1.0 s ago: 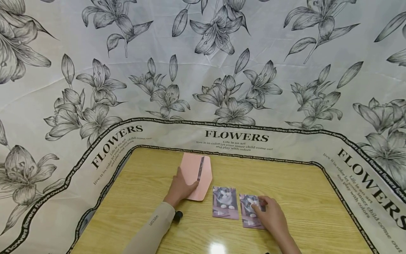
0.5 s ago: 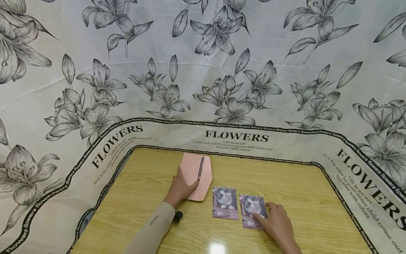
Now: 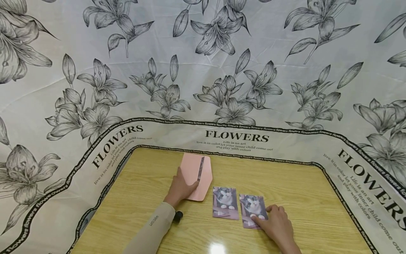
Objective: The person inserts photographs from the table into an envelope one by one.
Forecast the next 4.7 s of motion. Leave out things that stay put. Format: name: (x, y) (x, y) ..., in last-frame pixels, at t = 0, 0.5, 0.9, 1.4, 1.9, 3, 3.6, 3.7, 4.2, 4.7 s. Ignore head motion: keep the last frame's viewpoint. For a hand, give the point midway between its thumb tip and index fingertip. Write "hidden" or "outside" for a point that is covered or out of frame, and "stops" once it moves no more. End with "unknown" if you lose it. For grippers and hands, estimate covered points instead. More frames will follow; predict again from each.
cat photograph: (253, 211) (253, 210) (253, 211) (254, 209) (252, 196) (224, 175) (213, 170) (212, 170) (210, 169) (208, 169)
right hand: (265, 213) (265, 212) (269, 210) (271, 204) (269, 193) (240, 174) (230, 169) (228, 169) (227, 168) (223, 168)

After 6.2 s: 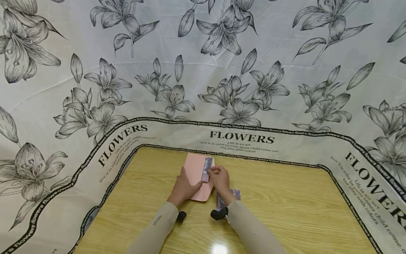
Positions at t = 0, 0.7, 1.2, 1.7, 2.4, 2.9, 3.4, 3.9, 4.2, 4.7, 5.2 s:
cat photograph: (222, 202) (222, 202) (222, 202) (222, 202) (222, 202) (222, 202) (222, 202) (222, 202) (222, 202) (222, 202) (231, 206)
right hand: (216, 169) (213, 168) (213, 168) (212, 168) (210, 168) (217, 170) (227, 177) (240, 188) (245, 196) (245, 204) (242, 206)

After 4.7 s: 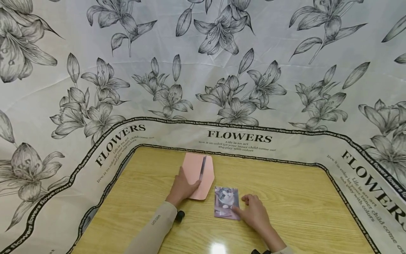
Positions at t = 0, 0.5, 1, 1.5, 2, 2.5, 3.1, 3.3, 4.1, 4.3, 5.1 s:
cat photograph: (226, 202) (226, 203) (224, 206) (221, 207) (225, 204) (232, 189) (222, 176) (221, 174) (213, 171) (212, 171) (209, 170)
right hand: (243, 203) (240, 205) (239, 206) (239, 206) (242, 201) (246, 191) (237, 180) (234, 177) (227, 174) (226, 175) (220, 172)

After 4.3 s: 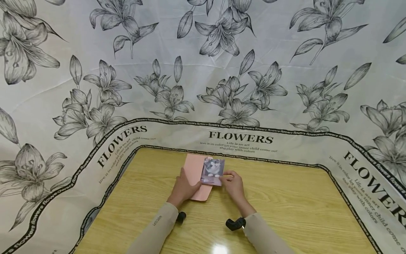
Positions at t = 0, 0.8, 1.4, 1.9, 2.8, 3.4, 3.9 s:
cat photograph: (213, 171) (209, 171) (207, 170) (205, 171) (204, 169) (204, 170) (205, 174)
right hand: (227, 176) (221, 173) (218, 172) (214, 173) (211, 172) (211, 173) (220, 174)

